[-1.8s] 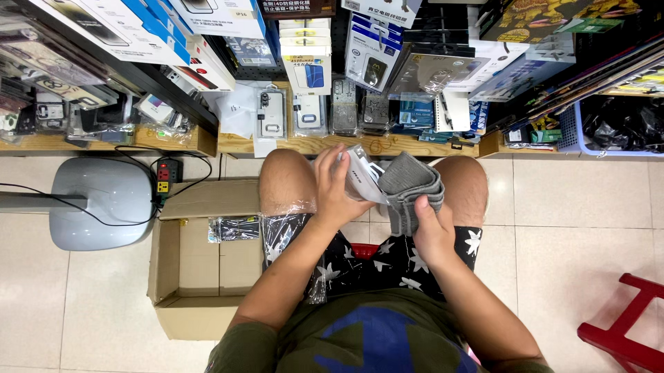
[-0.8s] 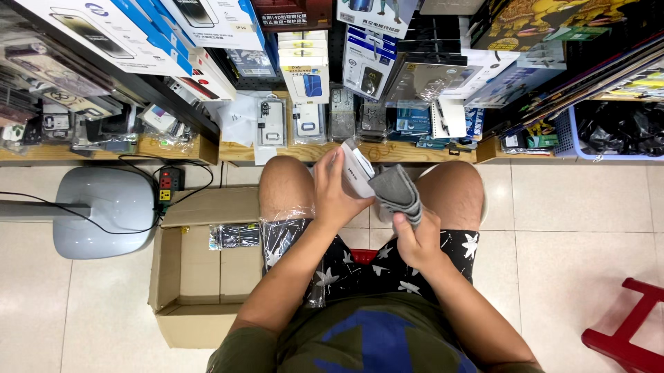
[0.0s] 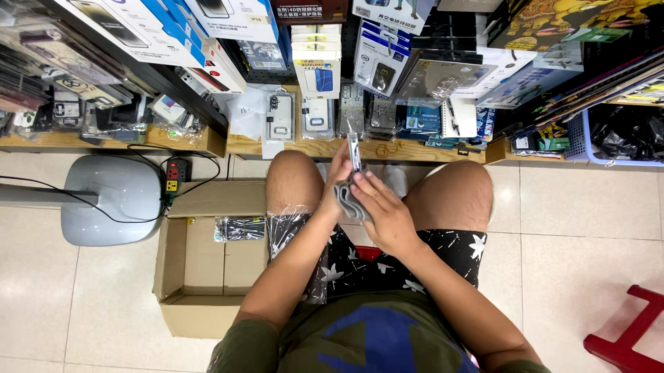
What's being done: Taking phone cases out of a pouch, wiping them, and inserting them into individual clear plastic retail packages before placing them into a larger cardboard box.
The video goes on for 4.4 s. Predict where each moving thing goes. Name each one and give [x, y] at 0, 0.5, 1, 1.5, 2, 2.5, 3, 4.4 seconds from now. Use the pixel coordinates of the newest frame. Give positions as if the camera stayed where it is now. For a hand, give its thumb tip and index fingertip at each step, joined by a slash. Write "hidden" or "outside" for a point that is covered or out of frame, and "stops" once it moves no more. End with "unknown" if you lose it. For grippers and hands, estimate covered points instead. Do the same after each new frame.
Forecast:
white boxed phone case (IRIS): [354, 171] [344, 168] [361, 178] [351, 172] [365, 162] [341, 168] [370, 197] [368, 184]
gray cleaning cloth: [351, 199] [390, 232] [440, 150] [387, 183] [385, 212] [403, 205] [410, 191] [356, 168]
left hand: [350, 158]/[347, 136] [323, 153]/[345, 140] [331, 163]/[347, 158] [321, 158]/[337, 151] [344, 148]/[340, 125] [321, 160]/[352, 146] [351, 211]/[375, 152] [334, 171]/[358, 163]
right hand: [358, 211]/[350, 186] [396, 233]/[385, 229] [453, 152]/[459, 135] [387, 191]/[371, 189] [391, 216]/[387, 202] [414, 194]/[408, 187] [430, 178]/[416, 176] [327, 214]/[333, 167]

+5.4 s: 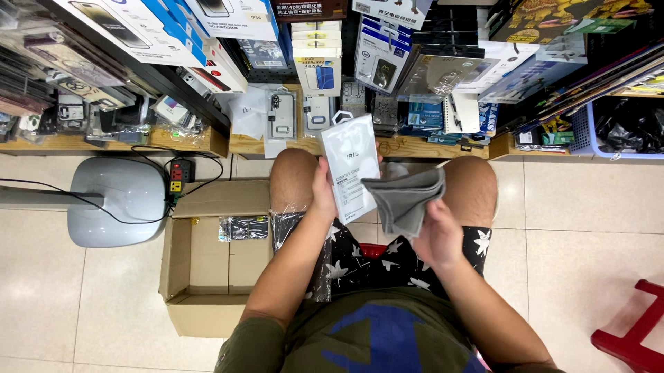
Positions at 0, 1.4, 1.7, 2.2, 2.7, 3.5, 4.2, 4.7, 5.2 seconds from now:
white boxed phone case (IRIS): [352, 168] [359, 186] [349, 183] [350, 180] [348, 172] [366, 185] [351, 168] [346, 168] [343, 168]
gray cleaning cloth: [406, 199] [414, 183] [407, 186] [414, 179] [371, 156] [396, 156] [342, 214] [362, 207] [399, 212]
left hand: [322, 150]/[363, 136] [325, 164]/[378, 155] [313, 164]/[370, 151] [317, 151]/[367, 147] [326, 158]/[352, 148] [352, 161]/[368, 137] [325, 149]/[363, 138] [324, 143]/[354, 134] [312, 146]/[350, 130]
right hand: [430, 204]/[414, 182] [436, 167]/[413, 155] [399, 187]/[397, 174] [424, 168]/[417, 171] [372, 186]/[362, 160] [397, 174]/[387, 152] [347, 242]/[331, 228] [385, 225]/[361, 222] [409, 213]/[394, 204]

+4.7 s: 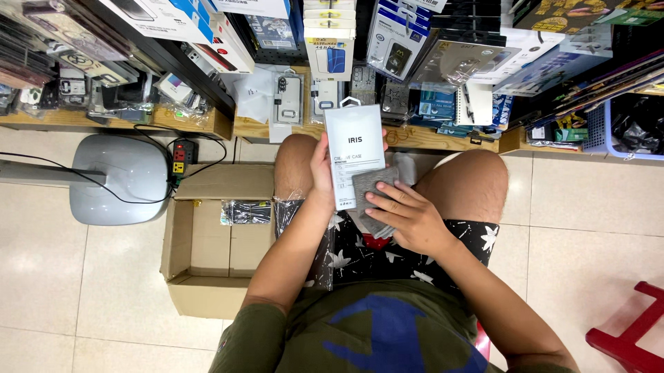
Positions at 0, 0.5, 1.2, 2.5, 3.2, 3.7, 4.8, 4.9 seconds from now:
white boxed phone case (IRIS): [356, 156] [352, 157] [369, 173] [380, 150] [390, 168] [364, 151] [358, 183] [345, 194]
gray cleaning cloth: [376, 199] [411, 205] [395, 141] [390, 98] [397, 106] stops
clear plastic sleeve: [303, 237] [303, 237] [303, 237] [303, 237] [314, 238] [360, 225] [393, 173] [399, 168]
left hand: [335, 130]/[365, 122] [321, 133]/[362, 117] [360, 174]/[359, 119] [394, 179]/[358, 118] [417, 219]/[353, 138] [401, 175]/[325, 125] [346, 213]/[325, 121] [294, 202]/[353, 131]
right hand: [392, 217]/[368, 212] [417, 205]/[402, 196] [387, 162]/[383, 134] [404, 103]/[412, 107] [323, 231]/[330, 237] [363, 186]/[359, 189] [394, 169]/[393, 171] [394, 168]/[393, 171]

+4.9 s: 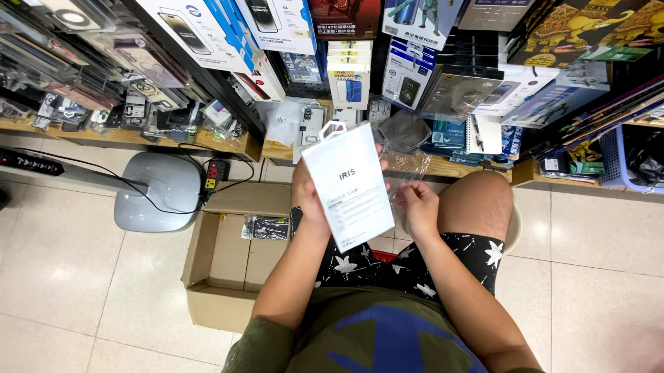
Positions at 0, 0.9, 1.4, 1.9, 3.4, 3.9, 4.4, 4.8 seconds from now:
white boxed phone case (IRIS): [349, 185] [330, 183] [345, 172] [368, 168] [388, 198] [386, 201] [359, 211] [361, 249]
clear plastic sleeve: [405, 181] [408, 170] [406, 171] [406, 168] [415, 178] [414, 179] [434, 169] [436, 170]
left hand: [304, 186]/[358, 135] [309, 162]/[358, 147] [298, 161]/[345, 149] [393, 195]/[338, 143] [365, 180]/[388, 185] [361, 186]/[389, 188] [336, 195]/[376, 196] [340, 225]/[386, 241]
right hand: [402, 183]/[400, 186] [413, 178]/[412, 181] [414, 178]/[413, 180] [412, 179]/[409, 182] [413, 187]/[408, 188] [414, 186]/[407, 187] [448, 171]/[444, 176] [459, 171]/[454, 177]

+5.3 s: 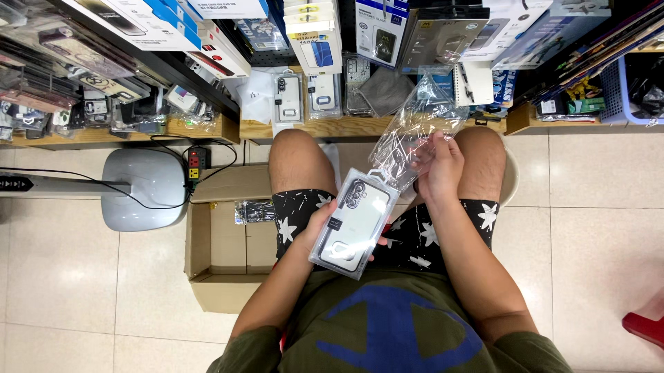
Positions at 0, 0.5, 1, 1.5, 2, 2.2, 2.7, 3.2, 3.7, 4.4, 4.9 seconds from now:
white boxed phone case (IRIS): [354, 223] [352, 222] [352, 223] [354, 226] [354, 227] [353, 227] [357, 229] [352, 225] [348, 223] [348, 227] [352, 206]
clear plastic sleeve: [415, 133] [406, 133] [403, 132] [387, 130] [382, 124] [383, 124] [389, 118] [388, 121] [375, 125] [359, 185] [356, 181]
left hand: [335, 197]/[381, 208] [333, 207]/[380, 208] [335, 207]/[382, 210] [330, 210]/[384, 214] [332, 209]/[386, 215] [335, 209]/[388, 215] [340, 211]/[386, 210] [340, 213]/[349, 169] [337, 198]/[346, 182] [322, 230]/[320, 241] [334, 220]/[338, 207]
right hand: [437, 130]/[432, 138] [431, 135]/[425, 142] [423, 135]/[423, 139] [388, 155]/[398, 136] [392, 145]/[395, 134] [392, 147]/[394, 136] [398, 147]/[394, 138] [384, 159]/[381, 148] [377, 173]/[373, 160] [360, 228]/[354, 208] [357, 222]/[357, 203]

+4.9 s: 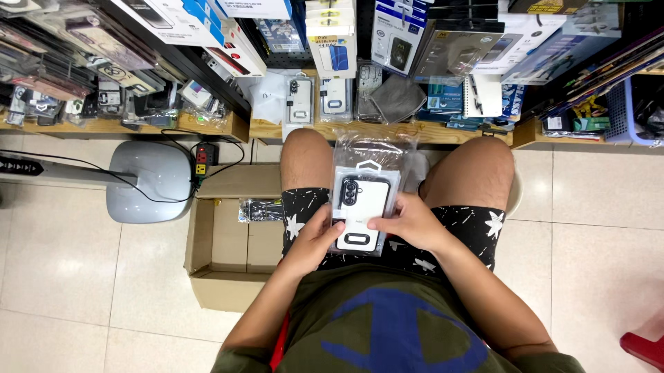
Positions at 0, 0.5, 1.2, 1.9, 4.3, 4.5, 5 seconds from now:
white boxed phone case (IRIS): [363, 209] [369, 186] [319, 128] [326, 84] [331, 94] stops
clear plastic sleeve: [368, 184] [369, 188] [321, 133] [327, 87] [331, 97] stops
left hand: [346, 221]/[349, 209] [350, 222]/[344, 216] [313, 167]/[310, 166] [316, 99]/[312, 103] [218, 117]/[232, 134] [244, 107]/[245, 120] [294, 126]/[278, 124]
right hand: [367, 225]/[367, 207] [366, 236]/[367, 219] [385, 180]/[382, 155] [379, 172]/[374, 166] [416, 190]/[388, 191] unknown

